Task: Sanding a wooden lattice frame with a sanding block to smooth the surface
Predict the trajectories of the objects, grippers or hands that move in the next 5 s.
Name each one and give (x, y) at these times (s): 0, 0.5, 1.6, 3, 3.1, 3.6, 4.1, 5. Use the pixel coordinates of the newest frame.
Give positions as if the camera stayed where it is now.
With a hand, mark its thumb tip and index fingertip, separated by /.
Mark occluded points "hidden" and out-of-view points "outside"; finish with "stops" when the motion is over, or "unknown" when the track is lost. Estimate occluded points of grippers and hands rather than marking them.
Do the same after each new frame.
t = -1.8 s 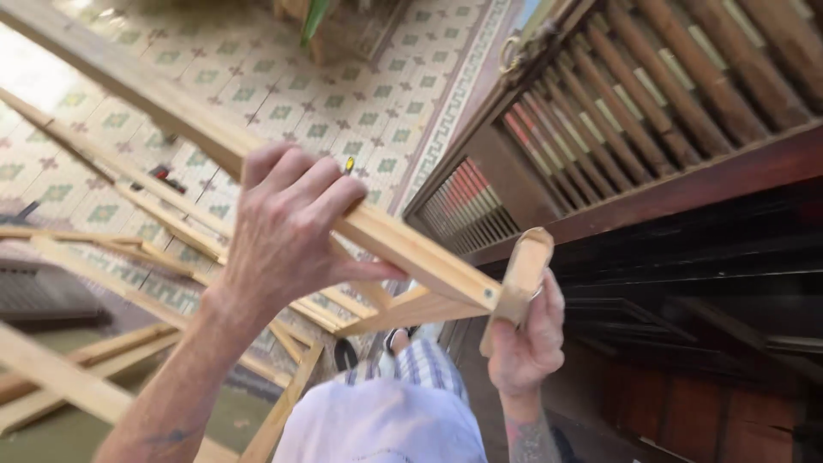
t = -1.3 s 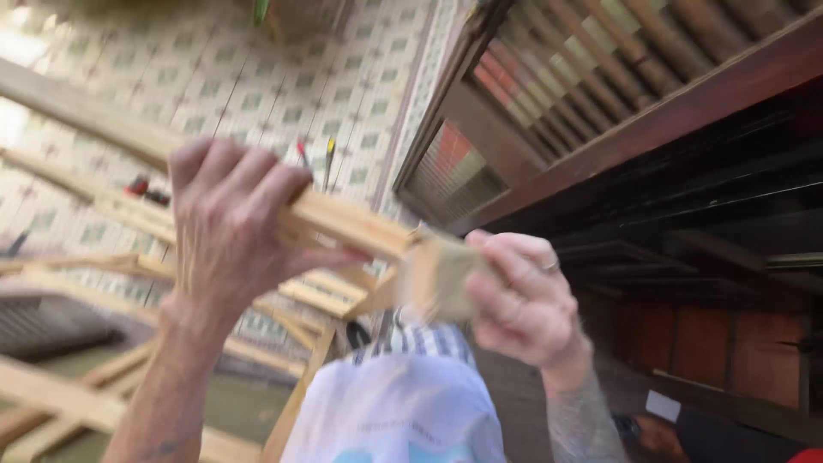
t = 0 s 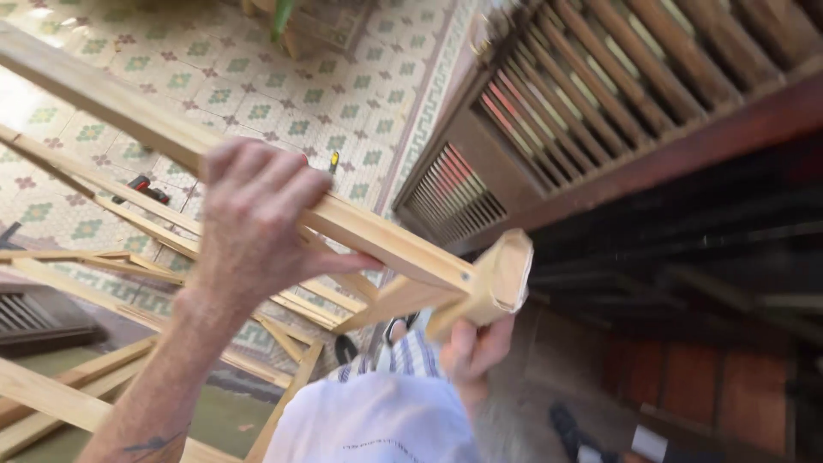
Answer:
sandpaper-wrapped sanding block: (489, 286) (465, 303) (437, 270) (397, 343) (399, 356) (399, 333) (409, 321) (382, 411)
wooden lattice frame: (309, 225) (307, 219) (181, 446) outside outside outside (270, 458) (242, 430)
left hand: (392, 265)/(320, 193) (392, 266)/(318, 193) outside outside/(261, 457) outside/(264, 443) outside/(267, 433) outside/(270, 424) (340, 452)/(261, 417)
right hand: (469, 317)/(513, 275) (458, 316)/(446, 323) (461, 275)/(423, 245) (432, 364)/(446, 361) (434, 380)/(410, 355) (433, 351)/(410, 331) (424, 354)/(418, 357) (412, 397)/(416, 427)

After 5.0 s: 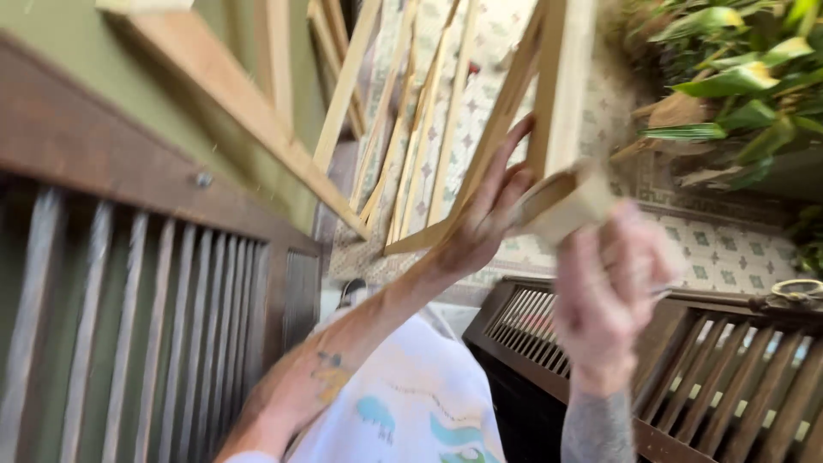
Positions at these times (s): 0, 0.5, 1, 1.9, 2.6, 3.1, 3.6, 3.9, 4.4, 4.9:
sandpaper-wrapped sanding block: (566, 206) (626, 192) (636, 167) (610, 152) (605, 223) (702, 228) (684, 213) (707, 232) (683, 204) (602, 200)
wooden lattice frame: (547, 96) (536, 98) (543, 87) (604, 79) (640, 63) (627, 107) (619, 104) (620, 110) (640, 118) (653, 111)
left hand: (526, 179)/(529, 118) (508, 172)/(513, 115) (529, 200)/(506, 160) (576, 210)/(566, 175) (633, 105)/(619, 40) (642, 123)/(631, 64) (638, 120)/(631, 62) (638, 121)/(629, 63) (646, 120)/(641, 60) (657, 127)/(643, 64)
right hand: (558, 240)/(579, 229) (596, 258)/(619, 230) (624, 200)/(658, 169) (613, 165)/(620, 127) (595, 252)/(615, 227) (649, 264)/(696, 248) (631, 254)/(678, 251) (655, 264)/(686, 246) (619, 256)/(653, 250) (593, 259)/(618, 228)

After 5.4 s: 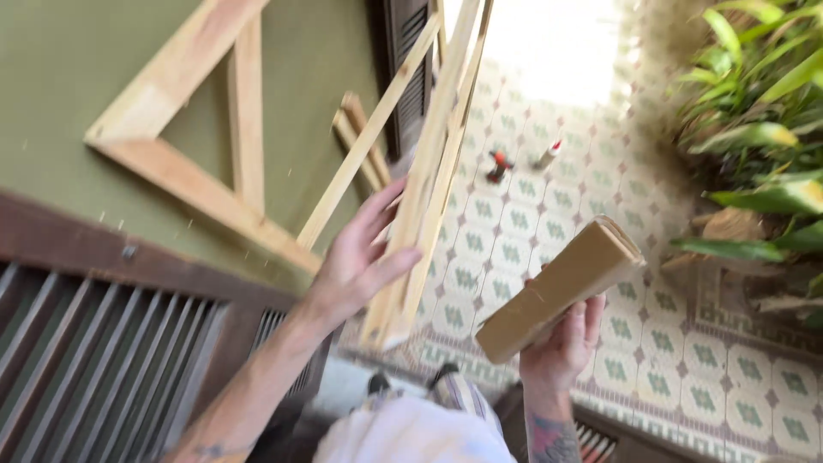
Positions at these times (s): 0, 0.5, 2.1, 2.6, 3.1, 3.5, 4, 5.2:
sandpaper-wrapped sanding block: (559, 289) (612, 126) outside outside outside outside outside outside
wooden lattice frame: (424, 180) (458, 79) outside outside outside outside outside outside
left hand: (419, 251)/(404, 181) (434, 176)/(409, 125) outside outside outside outside outside outside
right hand: (576, 306)/(593, 275) (647, 109)/(624, 85) outside outside outside outside outside outside

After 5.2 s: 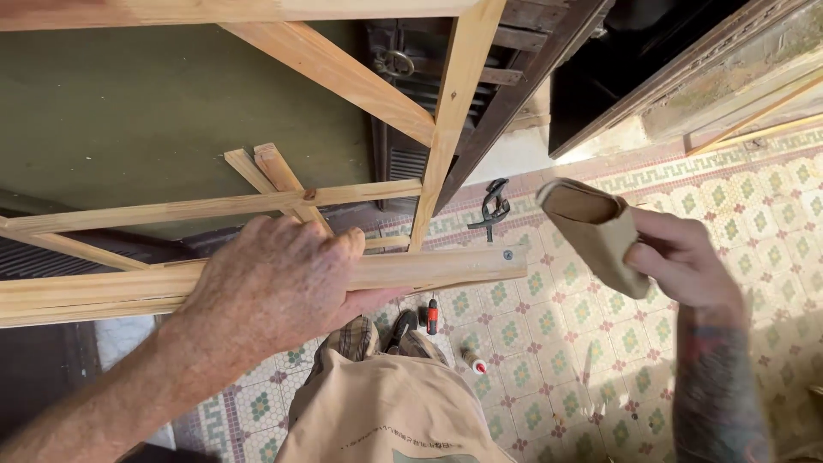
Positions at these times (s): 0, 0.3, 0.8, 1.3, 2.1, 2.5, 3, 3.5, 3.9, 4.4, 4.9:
sandpaper-wrapped sanding block: (595, 234) (474, 273) (528, 238) (553, 252) (544, 256) (568, 234) (524, 269) (496, 289) (546, 254) (550, 266) (541, 258)
wooden lattice frame: (283, 280) (268, 285) (295, 295) (267, 300) (271, 283) (234, 275) (232, 281) (242, 282) (232, 281) (237, 275) (250, 282)
left hand: (403, 304)/(326, 281) (397, 306)/(329, 275) (396, 310)/(330, 277) (394, 317)/(328, 275) (403, 300)/(337, 258) (406, 284)/(351, 237) (396, 290)/(345, 244) (397, 300)/(344, 255) (402, 295)/(352, 245) (393, 290)/(352, 234) (390, 306)/(347, 248)
right hand: (623, 262)/(602, 221) (531, 253)/(480, 249) (543, 239)/(502, 244) (527, 295)/(532, 252) (533, 293)/(525, 288) (520, 276)/(535, 278) (508, 286)/(510, 292) (497, 308)/(495, 307) (523, 294)/(530, 297) (526, 279)/(526, 286) (565, 323)/(582, 260)

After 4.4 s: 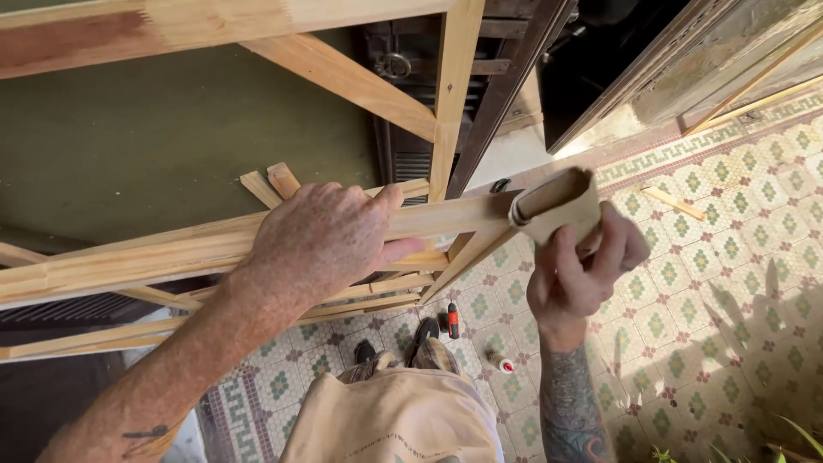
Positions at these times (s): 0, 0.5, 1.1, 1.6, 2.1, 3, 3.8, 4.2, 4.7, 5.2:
sandpaper-wrapped sanding block: (557, 208) (546, 191) (631, 206) (575, 238) (533, 246) (544, 197) (530, 202) (543, 220) (526, 227) (579, 193)
wooden lattice frame: (276, 251) (289, 255) (302, 270) (298, 275) (305, 269) (292, 269) (280, 261) (285, 249) (295, 241) (297, 247)
left hand: (416, 251)/(373, 206) (416, 266)/(370, 219) (421, 278)/(368, 242) (421, 279)/(367, 239) (418, 273)/(369, 231) (417, 273)/(358, 244) (424, 269)/(369, 235) (421, 251)/(373, 213) (414, 250)/(366, 213) (418, 253)/(366, 219)
right hand: (537, 226)/(537, 229) (575, 245)/(582, 186) (659, 257)/(652, 211) (589, 265)/(578, 233) (546, 267)/(549, 228) (565, 230)/(557, 187) (542, 246)/(524, 212) (531, 241)/(531, 242) (521, 244)/(520, 243) (565, 224)/(585, 218)

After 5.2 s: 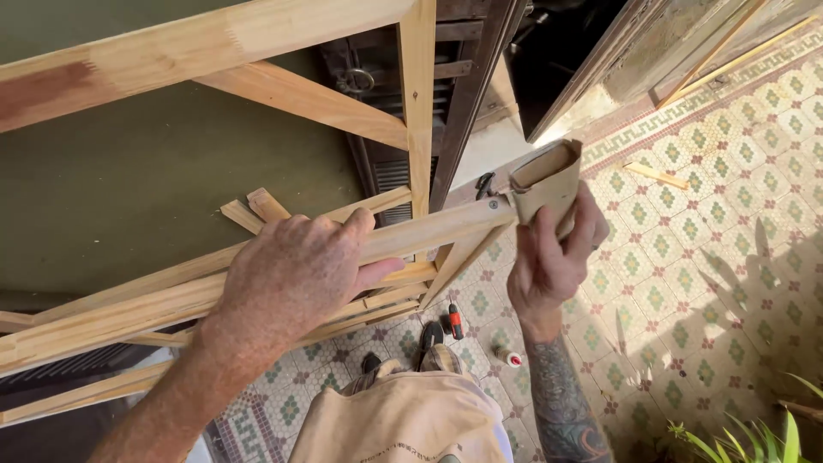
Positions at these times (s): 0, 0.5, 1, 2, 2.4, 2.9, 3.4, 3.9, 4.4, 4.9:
sandpaper-wrapped sanding block: (547, 184) (461, 236) (460, 244) (480, 217) (465, 237) (468, 187) (501, 240) (490, 185) (493, 208) (489, 216)
wooden lattice frame: (270, 277) (270, 280) (274, 269) (263, 269) (272, 268) (287, 264) (297, 278) (289, 280) (278, 287) (278, 292)
left hand: (396, 265)/(338, 238) (394, 262)/(341, 227) (390, 265)/(337, 224) (385, 256)/(328, 227) (367, 251)/(333, 223) (379, 255)/(328, 224) (379, 272)/(328, 255) (388, 270)/(333, 257) (373, 291)/(339, 231) (393, 281)/(333, 264)
right hand: (538, 216)/(555, 208) (473, 249)/(471, 251) (476, 253)/(463, 251) (481, 239)/(482, 238) (431, 252)/(433, 249) (523, 215)/(499, 191) (524, 257)/(514, 221) (531, 184)/(491, 164) (550, 198)/(495, 190) (530, 227)/(517, 201)

